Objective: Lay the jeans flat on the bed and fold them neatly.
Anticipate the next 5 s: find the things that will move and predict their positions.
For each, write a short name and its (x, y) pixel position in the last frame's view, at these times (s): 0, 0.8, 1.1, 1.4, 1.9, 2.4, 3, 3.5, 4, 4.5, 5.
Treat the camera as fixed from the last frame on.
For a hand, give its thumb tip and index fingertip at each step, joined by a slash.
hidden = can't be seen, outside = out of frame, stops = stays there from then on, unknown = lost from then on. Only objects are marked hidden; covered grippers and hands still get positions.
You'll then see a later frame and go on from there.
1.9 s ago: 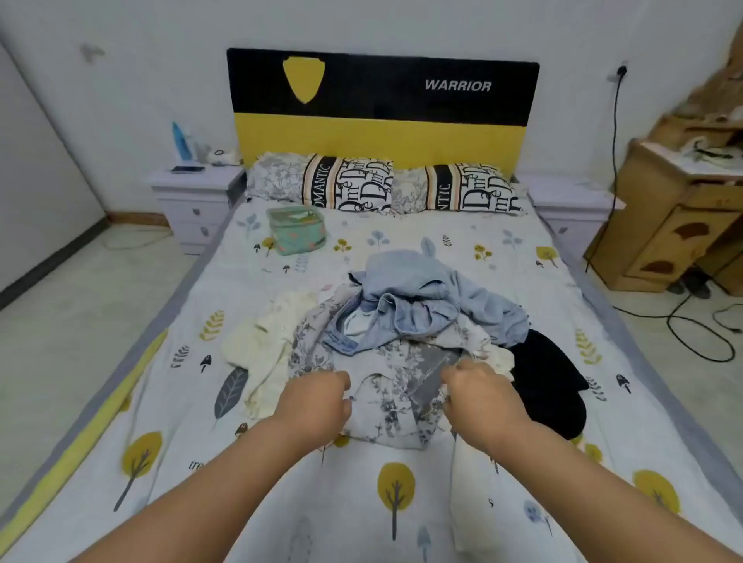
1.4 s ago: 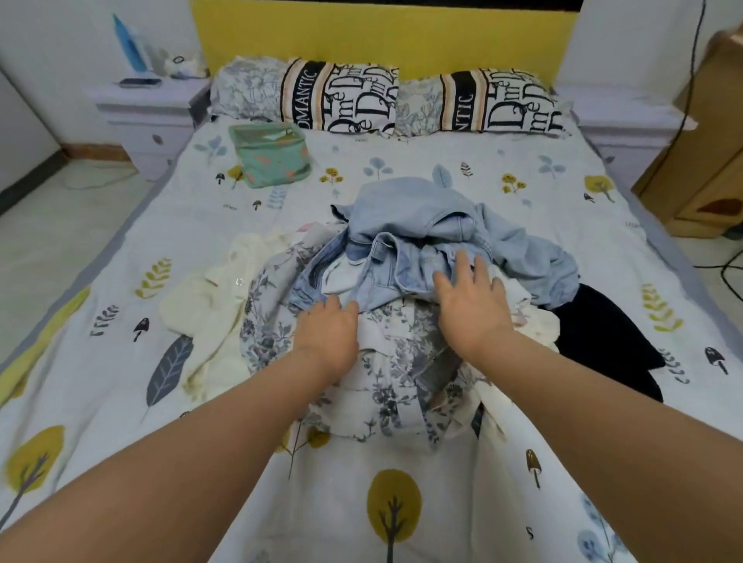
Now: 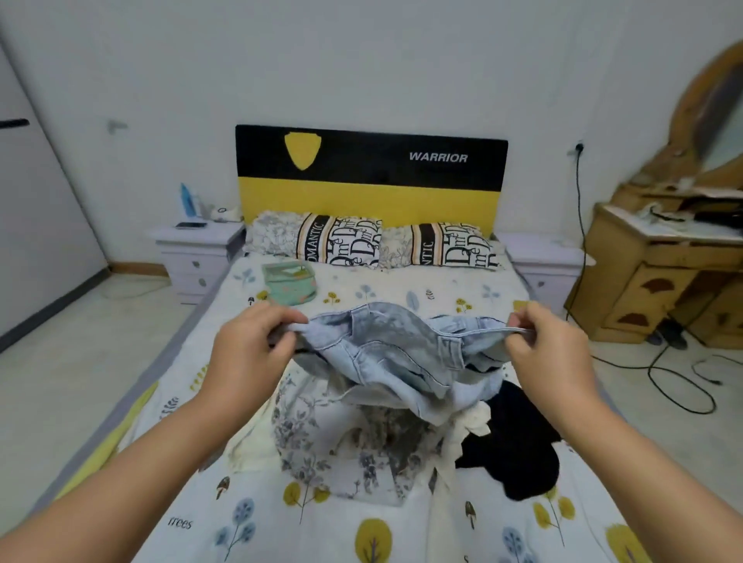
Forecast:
light blue jeans: (401, 354) (469, 485) (583, 522) (569, 552) outside outside outside outside outside outside outside
left hand: (284, 332)/(303, 323) (484, 289)/(487, 284) (522, 421)/(504, 323) (448, 285)/(437, 309) (289, 258)/(317, 286) (324, 347)/(286, 329) (294, 369)/(296, 423) (306, 529)/(345, 424) (605, 509)/(663, 479) outside (651, 529)/(681, 526)
right hand: (518, 332)/(511, 334) (534, 389)/(533, 384) unknown

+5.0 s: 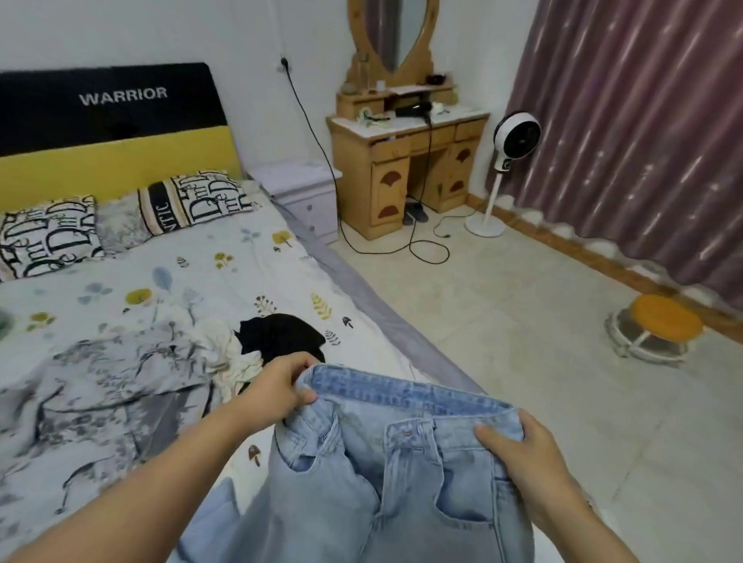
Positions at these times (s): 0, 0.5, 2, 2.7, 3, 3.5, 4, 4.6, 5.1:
light blue jeans: (389, 488) (408, 473) (414, 507) (401, 510) (401, 510) (401, 510) (388, 509) (364, 525) (285, 529)
left hand: (308, 396)/(320, 382) (365, 374)/(377, 367) (419, 397)/(419, 396) (385, 374)/(373, 354) (391, 408)/(386, 388) (303, 464)/(302, 477) outside outside outside
right hand: (472, 426)/(474, 416) (484, 403)/(487, 407) (441, 406)/(441, 407) (432, 395)/(441, 377) (417, 409)/(429, 386) (355, 481)/(350, 483) outside/(232, 548) (227, 488)/(229, 496) (182, 482)/(198, 483)

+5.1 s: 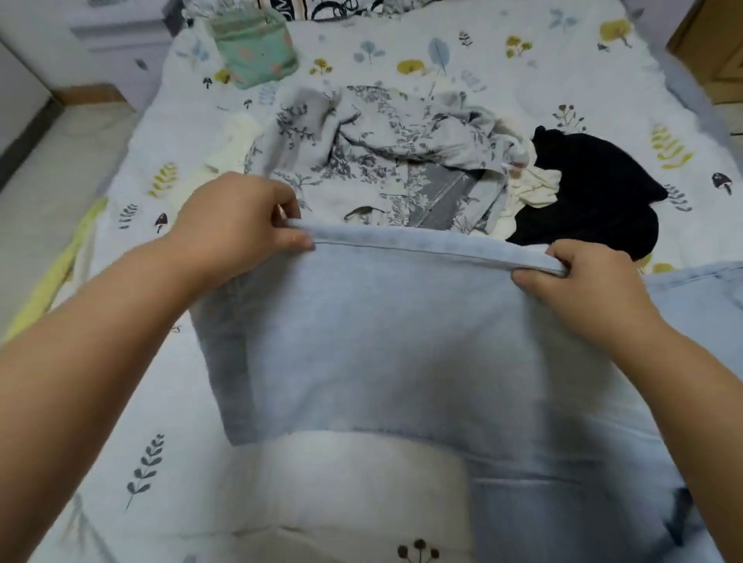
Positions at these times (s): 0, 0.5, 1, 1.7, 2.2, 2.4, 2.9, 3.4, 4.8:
light blue jeans: (522, 389) (540, 392) (495, 410) (460, 397) (546, 404) (546, 404) (546, 404) (563, 422) (521, 442)
left hand: (312, 238)/(293, 227) (297, 358)/(270, 366) (212, 388)/(196, 402) (214, 326)/(205, 333) (309, 374)/(301, 350) (343, 397)/(339, 400) outside outside (244, 448)/(230, 429)
right hand: (516, 270)/(539, 283) (402, 462)/(418, 397) (380, 529)/(387, 493) (435, 271)/(441, 269) (414, 412)/(418, 390) (436, 406)/(429, 388) outside outside outside

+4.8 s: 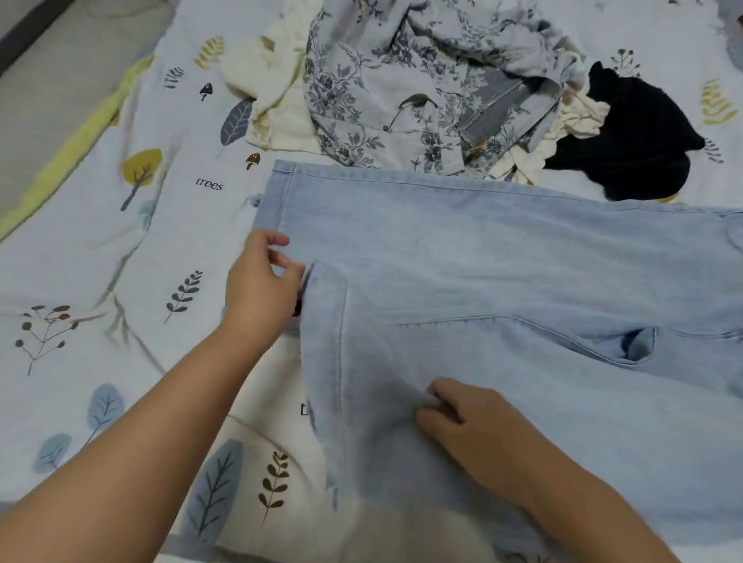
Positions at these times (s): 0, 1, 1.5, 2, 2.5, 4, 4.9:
light blue jeans: (522, 337) (470, 343) (489, 329) (489, 329) (489, 329) (521, 280) (557, 277)
left hand: (299, 257)/(289, 239) (237, 275)/(236, 282) (323, 358)/(318, 330) (450, 363)/(451, 350) (690, 427)/(684, 414) (603, 215)/(583, 203) (582, 198)/(564, 199)
right hand: (416, 397)/(426, 410) (241, 461)/(235, 505) (403, 401)/(420, 360) (514, 402)/(497, 375) outside outside outside

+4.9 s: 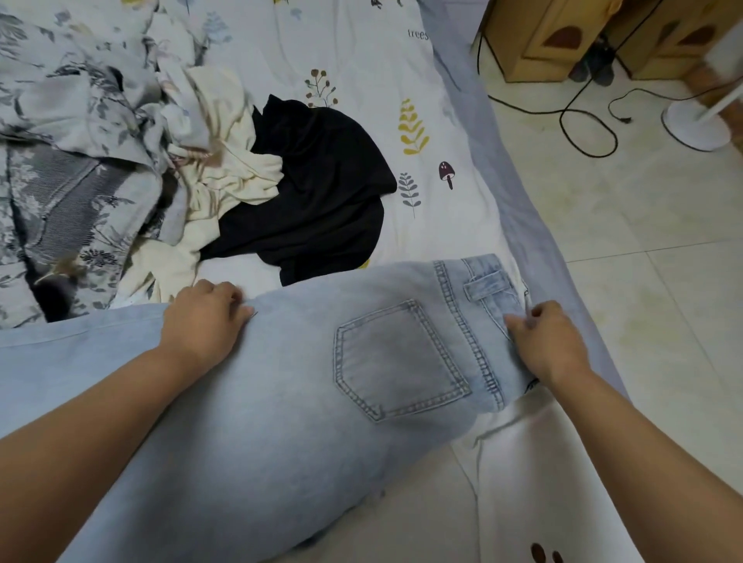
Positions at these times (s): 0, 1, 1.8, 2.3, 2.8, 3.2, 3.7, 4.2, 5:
light blue jeans: (250, 406) (256, 433) (197, 455) (91, 485) (105, 465) (70, 460) (124, 453) (146, 451) (50, 480)
left hand: (246, 300)/(235, 299) (300, 407)/(298, 395) (88, 509)/(87, 488) outside outside outside outside outside outside
right hand: (509, 312)/(530, 319) (446, 361)/(455, 332) (142, 504)/(132, 483) (94, 383)/(67, 392) (99, 332)/(133, 306) (102, 316)/(124, 296) outside outside (107, 312)/(130, 306)

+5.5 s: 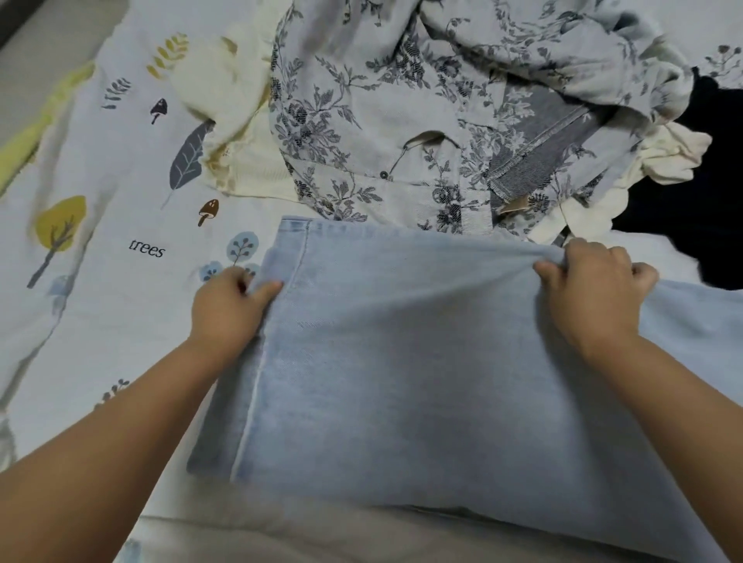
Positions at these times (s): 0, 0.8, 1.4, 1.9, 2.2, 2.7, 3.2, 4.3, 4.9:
light blue jeans: (482, 389) (529, 387) outside outside outside outside outside (659, 418) outside
left hand: (278, 275)/(254, 294) (258, 340)/(242, 365) (665, 336)/(714, 285) (710, 474)/(641, 440) (541, 388)/(507, 350) (524, 354)/(491, 359) (521, 386)/(513, 417) (697, 542)/(648, 479) (705, 397)/(730, 394)
right hand: (550, 254)/(567, 262) (405, 500)/(408, 437) (668, 383)/(640, 368) (685, 409)/(677, 388) outside outside (718, 512)/(699, 477) outside outside

